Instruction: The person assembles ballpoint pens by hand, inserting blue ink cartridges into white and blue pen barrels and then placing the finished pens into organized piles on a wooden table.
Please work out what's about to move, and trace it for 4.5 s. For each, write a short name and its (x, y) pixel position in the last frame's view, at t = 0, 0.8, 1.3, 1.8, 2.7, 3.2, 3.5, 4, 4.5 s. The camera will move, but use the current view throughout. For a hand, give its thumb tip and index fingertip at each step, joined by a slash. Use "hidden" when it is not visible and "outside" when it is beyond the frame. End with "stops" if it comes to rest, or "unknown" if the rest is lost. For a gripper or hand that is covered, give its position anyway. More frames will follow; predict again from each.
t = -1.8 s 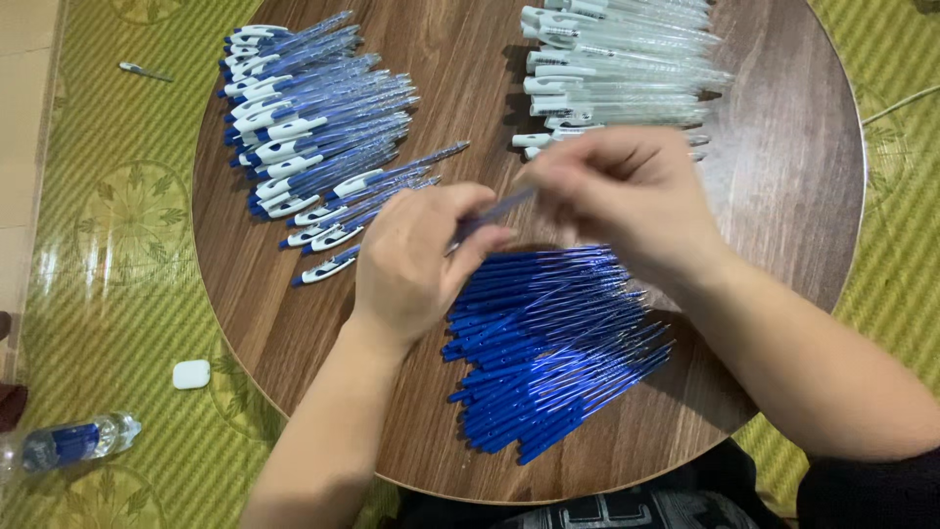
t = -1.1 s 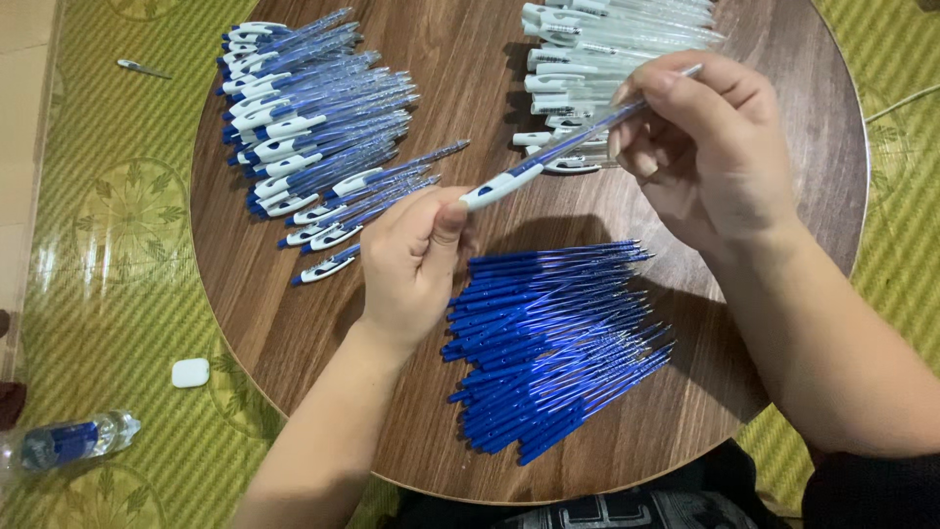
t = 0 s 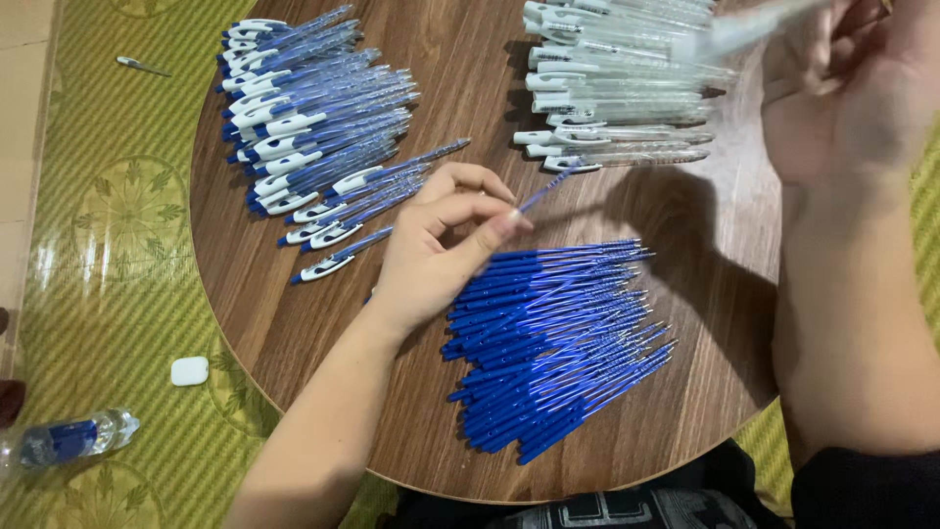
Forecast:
clear pen barrel with white clip: (778, 18) (622, 70) hidden hidden hidden hidden hidden hidden hidden
clear pen barrel with white clip: (373, 240) (423, 246) (535, 209) (579, 133) (647, 95) (744, 32) (634, 46) hidden hidden
blue ink cartridge: hidden (425, 245) (533, 212) (576, 139) (495, 210) (535, 280) hidden hidden hidden
pile of blue and white pens: (316, 121) (316, 121) (316, 121) (316, 121) (316, 121) (316, 121) (316, 121) (317, 123) (325, 163)
left hand: (516, 220)/(526, 224) (433, 257)/(420, 245) (512, 240)/(498, 222) (483, 218)/(504, 187) (511, 209)/(518, 191) (559, 281)/(544, 283) (512, 226)/(508, 217) (365, 91)/(339, 68) (384, 171)/(346, 114)
right hand: outside/(860, 27) (655, 77)/(652, 49) (535, 227)/(508, 181) (636, 66)/(607, 106) (698, 31)/(668, 69) outside/(749, 0) (654, 55)/(657, 43) (650, 56)/(650, 34) (657, 54)/(652, 33)

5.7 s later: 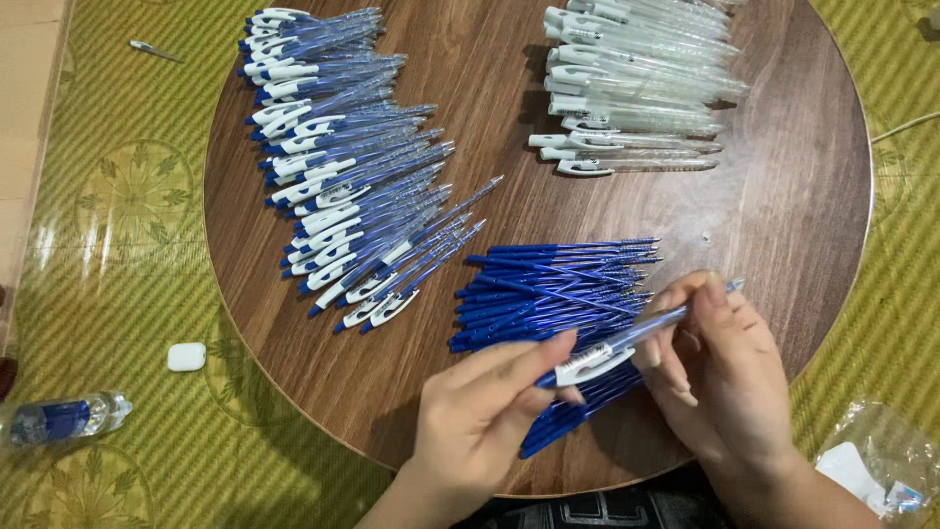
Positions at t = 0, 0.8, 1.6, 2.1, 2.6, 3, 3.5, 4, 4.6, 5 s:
clear pen barrel with white clip: (643, 332) (745, 297) (785, 79) (637, 111) hidden hidden hidden hidden hidden hidden
blue ink cartridge: (632, 338) (587, 328) (544, 353) hidden hidden hidden hidden hidden hidden hidden
clear pen barrel with white clip: (429, 272) (429, 272) (429, 272) (429, 272) (420, 285) (609, 359) (653, 327) (703, 303) (764, 77) (634, 113)
blue ink cartridge: hidden hidden hidden hidden (418, 287) (601, 364) (641, 330) (575, 346) (542, 347) hidden
left hand: (541, 394)/(566, 335) (470, 339)/(493, 375) (534, 356)/(533, 350) (440, 317)/(424, 300) (406, 305)/(387, 303) (542, 428)/(517, 392) (499, 362)/(512, 380) (506, 380)/(514, 312) (555, 362)/(538, 361) (446, 308)/(435, 294)
right hand: (708, 284)/(662, 308) (820, 276)/(777, 285) (862, 129)/(853, 111) (651, 124)/(662, 121) (628, 220)/(629, 196) (694, 321)/(642, 338) (734, 299)/(680, 316) (797, 266)/(735, 282) (805, 138)/(803, 119) (658, 131)/(666, 116)

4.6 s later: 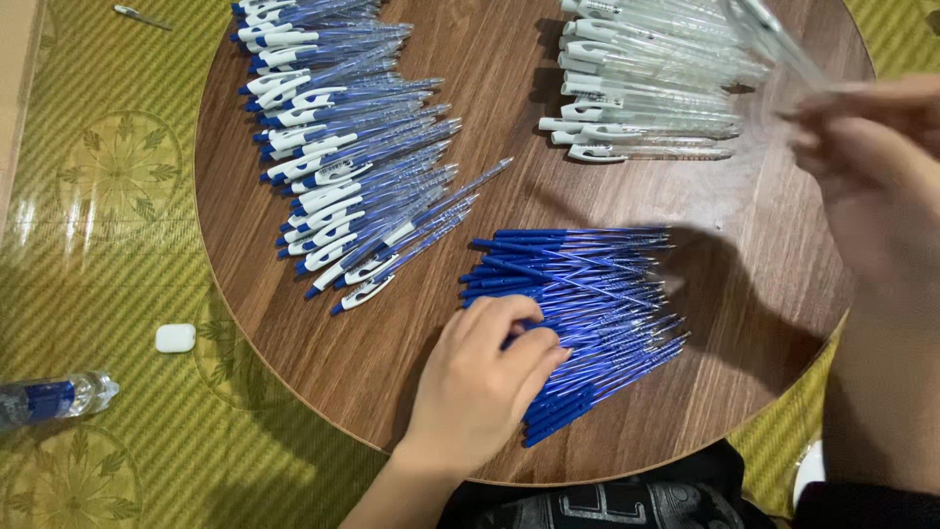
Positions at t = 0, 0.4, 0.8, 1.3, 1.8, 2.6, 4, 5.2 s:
clear pen barrel with white clip: (793, 59) (651, 94) hidden hidden hidden hidden hidden hidden
clear pen barrel with white clip: (407, 260) (407, 264) (407, 267) (684, 303) (674, 304) (870, 225) hidden hidden
blue ink cartridge: hidden hidden (403, 271) (658, 316) (637, 312) (544, 348) hidden hidden
clear pen barrel with white clip: hidden hidden hidden (405, 261) (405, 261) (405, 261) (405, 261) (677, 317)
blue ink cartridge: hidden hidden hidden (402, 263) (402, 263) (402, 263) (402, 263) (662, 321)
left hand: (564, 350)/(546, 349) (452, 292)/(440, 277) (404, 287)/(391, 283) (530, 382)/(554, 351) (470, 325)/(495, 350) (540, 352)/(542, 345) (497, 314)/(487, 289) (526, 365)/(543, 347)
right hand: (830, 126)/(830, 105) (674, 115)/(684, 98) (669, 168)/(674, 140) (761, 259)/(710, 274) (760, 300)/(705, 296) (938, 218)/outside (666, 131)/(682, 131) (741, 293)/(696, 304)

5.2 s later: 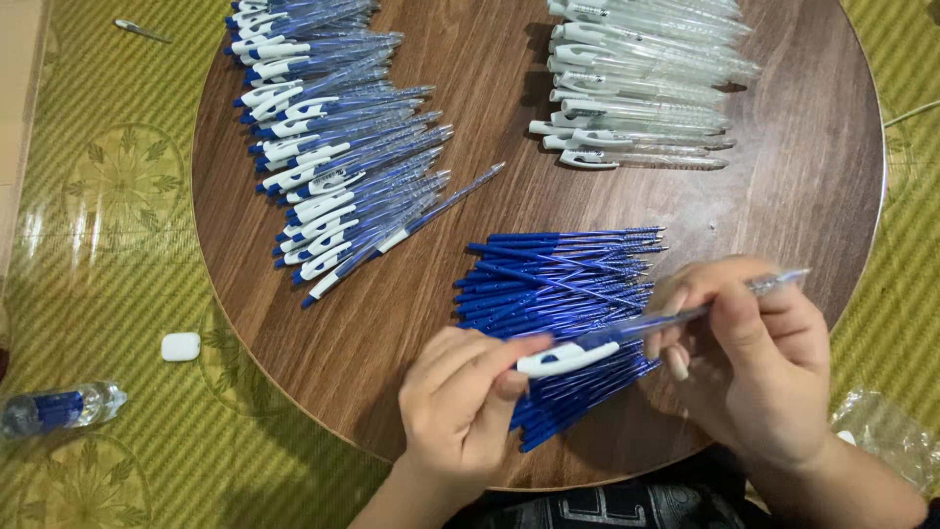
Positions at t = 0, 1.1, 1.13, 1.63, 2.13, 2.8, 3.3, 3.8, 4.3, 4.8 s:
clear pen barrel with white clip: (661, 322) (873, 45) (850, 68) (647, 99) hidden hidden hidden hidden hidden hidden
blue ink cartridge: (646, 326) (551, 343) (551, 343) hidden hidden hidden hidden hidden hidden hidden
bunch of blue and white pens: hidden (311, 43) (311, 43) (311, 43) (307, 33) (321, 28) (371, 106) (424, 188) (414, 210) (401, 231)
left hand: (513, 372)/(533, 353) (548, 357)/(547, 354) (552, 356)/(545, 354) (416, 168)/(401, 138) (383, 39)/outside (396, 58)/(351, 21) unknown
right hand: (728, 296)/(684, 308) (907, 79)/(890, 72) (858, 64)/(841, 67) (675, 105)/(681, 94) (688, 94)/(689, 83) (705, 81)/(698, 73) (713, 82)/(703, 76) (704, 83)/(693, 80) (531, 202)/(514, 179) (509, 210)/(505, 197)

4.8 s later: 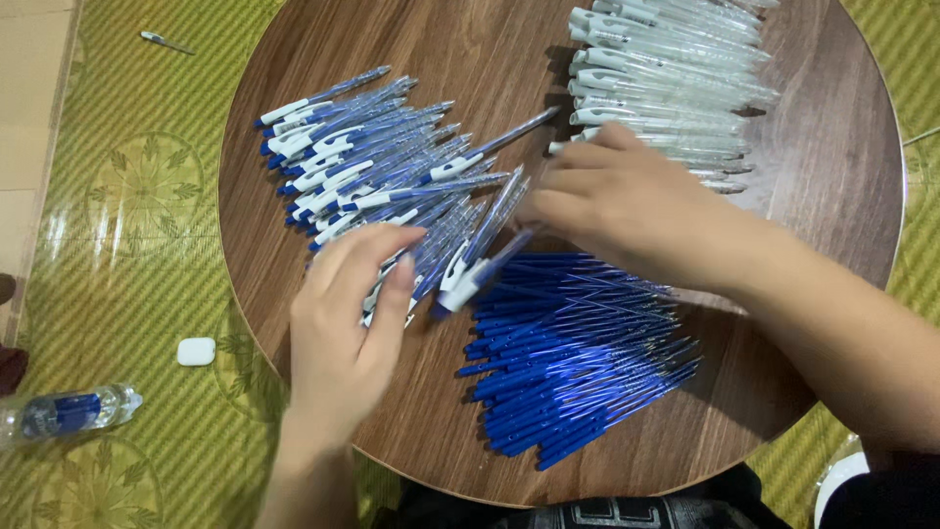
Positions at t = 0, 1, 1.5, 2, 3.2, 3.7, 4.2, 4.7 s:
clear pen barrel with white clip: (502, 256) (670, 325) (750, 293) (870, 100) hidden hidden hidden hidden
blue ink cartridge: (498, 260) (656, 330) (600, 351) (571, 369) hidden hidden hidden hidden
clear pen barrel with white clip: hidden (504, 247) (504, 247) (504, 247) (475, 254) (674, 319) (796, 273) (885, 157)
blue ink cartridge: hidden hidden hidden hidden (471, 256) (658, 325) (623, 326) (567, 362)
left hand: (412, 270)/(424, 237) (509, 365)/(535, 391) (526, 379)/(519, 301) (573, 372)/(569, 361) (434, 299)/(418, 299) (565, 399)/(558, 380) (487, 370)/(521, 319) (566, 366)/(566, 356)
right hand: (538, 241)/(534, 227) (760, 311)/(720, 307) (845, 247)/(801, 259) (862, 114)/(894, 116) (665, 225)/(663, 183) (723, 263)/(685, 293) (874, 228)/(814, 261) outside

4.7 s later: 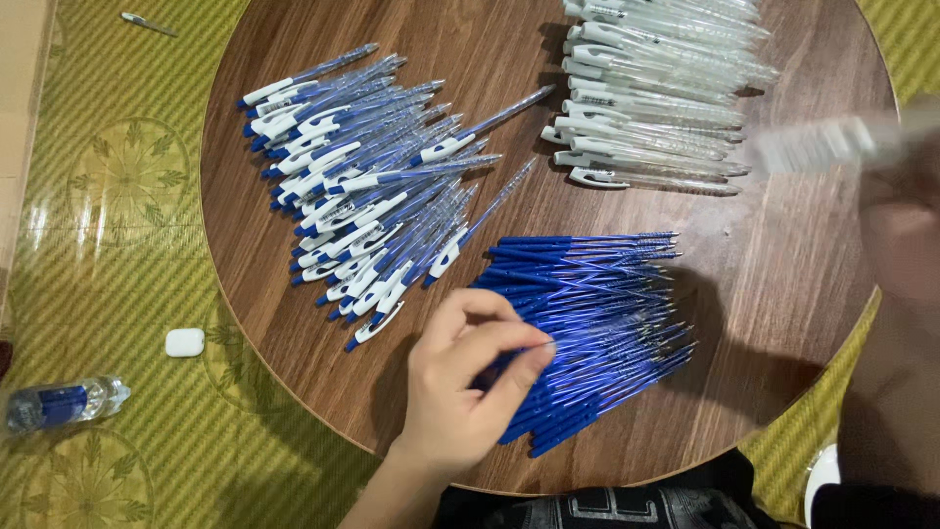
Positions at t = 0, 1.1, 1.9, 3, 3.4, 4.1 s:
clear pen barrel with white clip: (480, 219) (477, 224) (660, 288) (886, 178) (668, 102) hidden
blue ink cartridge: (477, 222) (474, 226) (649, 296) (545, 349) (556, 330) hidden
left hand: (550, 349)/(549, 338) (441, 288)/(436, 265) (532, 403)/(500, 394) (545, 354)/(544, 351) (561, 343)/(550, 331) (514, 326)/(508, 301)
right hand: outside (515, 180)/(507, 180) (740, 225)/(688, 239) (938, 126)/(833, 188) (697, 108)/(708, 87) (506, 113)/(501, 106)

